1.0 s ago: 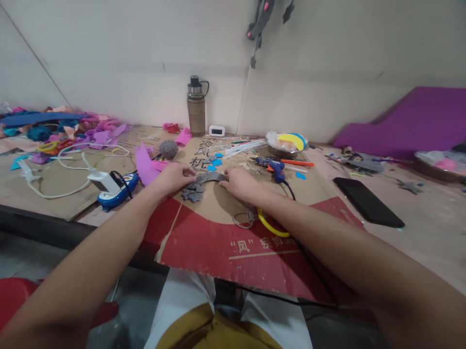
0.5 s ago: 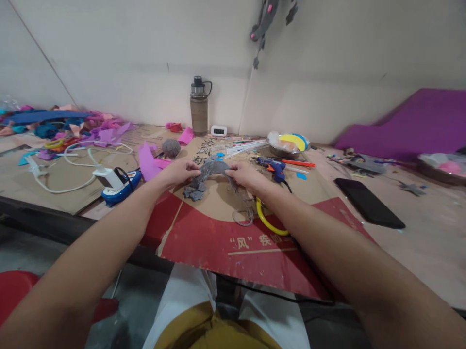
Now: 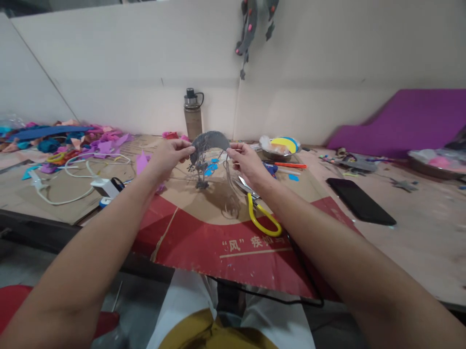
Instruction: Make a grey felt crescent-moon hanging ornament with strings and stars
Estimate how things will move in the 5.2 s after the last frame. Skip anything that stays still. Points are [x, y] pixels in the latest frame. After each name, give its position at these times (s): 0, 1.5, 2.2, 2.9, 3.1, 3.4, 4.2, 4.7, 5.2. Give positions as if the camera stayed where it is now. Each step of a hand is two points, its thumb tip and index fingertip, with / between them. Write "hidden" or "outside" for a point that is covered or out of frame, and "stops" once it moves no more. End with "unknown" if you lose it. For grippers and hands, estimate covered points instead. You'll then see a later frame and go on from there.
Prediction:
grey felt crescent moon with hanging stars: [210, 140] [185, 81] [197, 54] [188, 60] [193, 58] [211, 56] [177, 62] [187, 64] [216, 83]
loose grey string: [231, 206] [223, 221] [220, 222] [219, 219] [220, 218] [219, 218] [216, 218] stops
small pink scrap: hidden [165, 171] [172, 174] [178, 195] stops
left hand: [196, 149]/[194, 153] [164, 94]/[159, 97] [172, 75]/[168, 79] [165, 70]/[168, 69] [171, 69]/[174, 69] [189, 68]/[189, 73] [159, 69]/[161, 73] [166, 73]/[165, 76] [205, 90]/[207, 94]
right hand: [227, 150]/[229, 148] [213, 215]/[212, 218] [181, 200]/[178, 207] [183, 187]/[192, 183] [188, 180]/[203, 158] [181, 180]/[198, 145] [165, 230]/[177, 224] [183, 193]/[190, 173] [205, 151]/[212, 133]

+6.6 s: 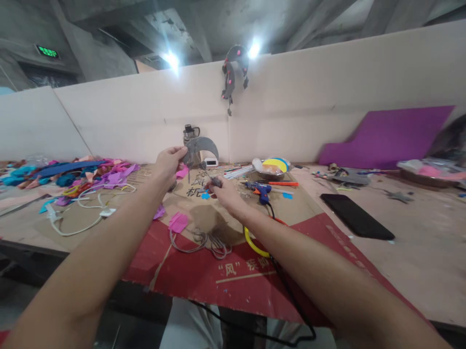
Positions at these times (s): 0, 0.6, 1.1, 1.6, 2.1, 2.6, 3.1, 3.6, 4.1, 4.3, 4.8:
grey felt crescent moon with hanging stars: [202, 144] [196, 158] [198, 158] [207, 163] [205, 166] [205, 165] [204, 164] [204, 165] [205, 164] [205, 163] [204, 161]
left hand: [187, 149]/[187, 151] [185, 164]/[183, 167] [185, 167]/[184, 168] [196, 172]/[194, 171] [195, 174]/[193, 174] [194, 173]/[192, 173] stops
right hand: [211, 188]/[209, 185] [212, 193]/[209, 193] [210, 196]/[208, 187] [200, 191]/[200, 182] [205, 190]/[207, 192] [207, 192]/[204, 189] [209, 191]/[206, 190] [211, 192]/[209, 191] [210, 193]/[209, 187] stops

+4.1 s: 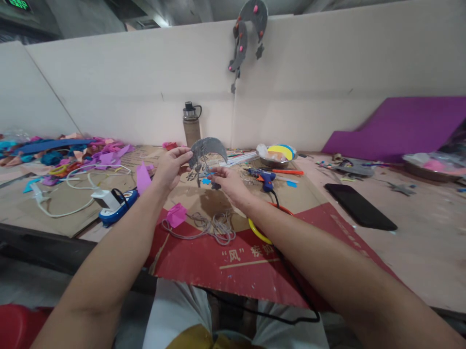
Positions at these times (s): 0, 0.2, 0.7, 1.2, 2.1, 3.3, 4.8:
grey felt crescent moon with hanging stars: [208, 145] [208, 144] [207, 141] [207, 139] [202, 140] [212, 132] [215, 127]
left hand: [194, 153]/[192, 153] [194, 153]/[192, 153] [194, 152]/[191, 151] [194, 151]/[191, 151] [196, 152]/[190, 152] [199, 155]/[198, 160] [218, 178]/[219, 166]
right hand: [211, 178]/[211, 171] [213, 180]/[211, 172] [212, 181]/[209, 173] [208, 179]/[207, 171] [215, 168]/[215, 168] [231, 149]/[230, 150] [235, 144]/[234, 145]

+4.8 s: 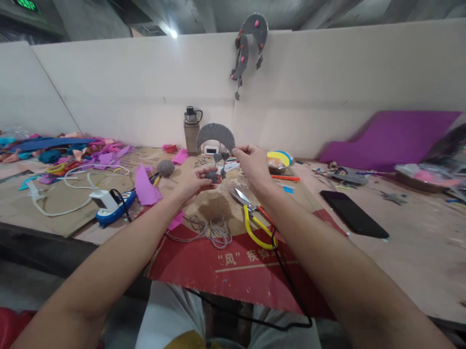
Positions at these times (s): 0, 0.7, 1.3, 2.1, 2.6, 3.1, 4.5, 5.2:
left hand: [217, 182]/[218, 170] [218, 178]/[216, 172] [217, 178]/[216, 174] [216, 182]/[217, 173] [219, 179]/[217, 170] [216, 178]/[215, 170] [214, 182]/[213, 178] [209, 169]/[212, 176]

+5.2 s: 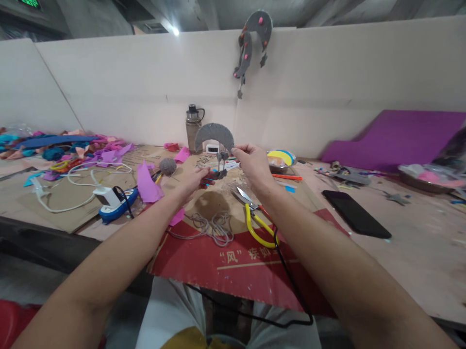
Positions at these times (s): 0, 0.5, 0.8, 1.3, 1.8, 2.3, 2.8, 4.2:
grey felt crescent moon with hanging stars: [215, 131] [214, 132] [215, 132] [215, 131] [215, 132] [215, 135] [214, 147] [207, 143]
left hand: [211, 167]/[213, 174] [216, 171]/[215, 175] [216, 176]/[211, 176] [214, 178]/[209, 166] [216, 172]/[211, 176] [208, 175]/[203, 181] [209, 136]/[205, 154] [202, 142]/[199, 152]
right hand: [233, 149]/[233, 150] [232, 149]/[232, 151] [233, 150]/[233, 151] [233, 149]/[233, 150] [233, 149]/[233, 151] [232, 152]/[231, 153] [226, 160]/[224, 161] [210, 186]/[210, 171]

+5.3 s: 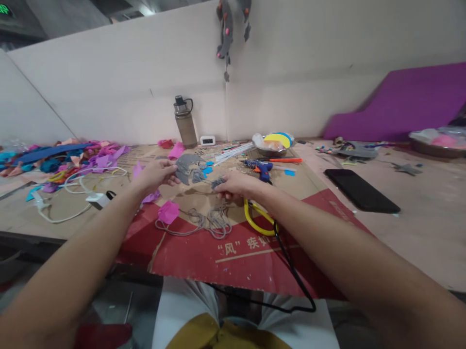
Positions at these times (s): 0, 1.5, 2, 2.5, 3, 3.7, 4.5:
grey felt crescent moon with hanging stars: [187, 166] [184, 185] [184, 186] [185, 186] [184, 190] stops
left hand: [179, 169]/[177, 169] [178, 187]/[176, 188] [179, 188]/[175, 191] [179, 186]/[174, 190] [178, 185]/[176, 185] [175, 181]/[175, 182] [199, 157]/[201, 159]
right hand: [214, 192]/[220, 196] [215, 204]/[212, 201] [219, 190]/[214, 185] [217, 191]/[216, 189] [202, 168]/[199, 171] [203, 161]/[200, 161] [200, 135]/[199, 131]

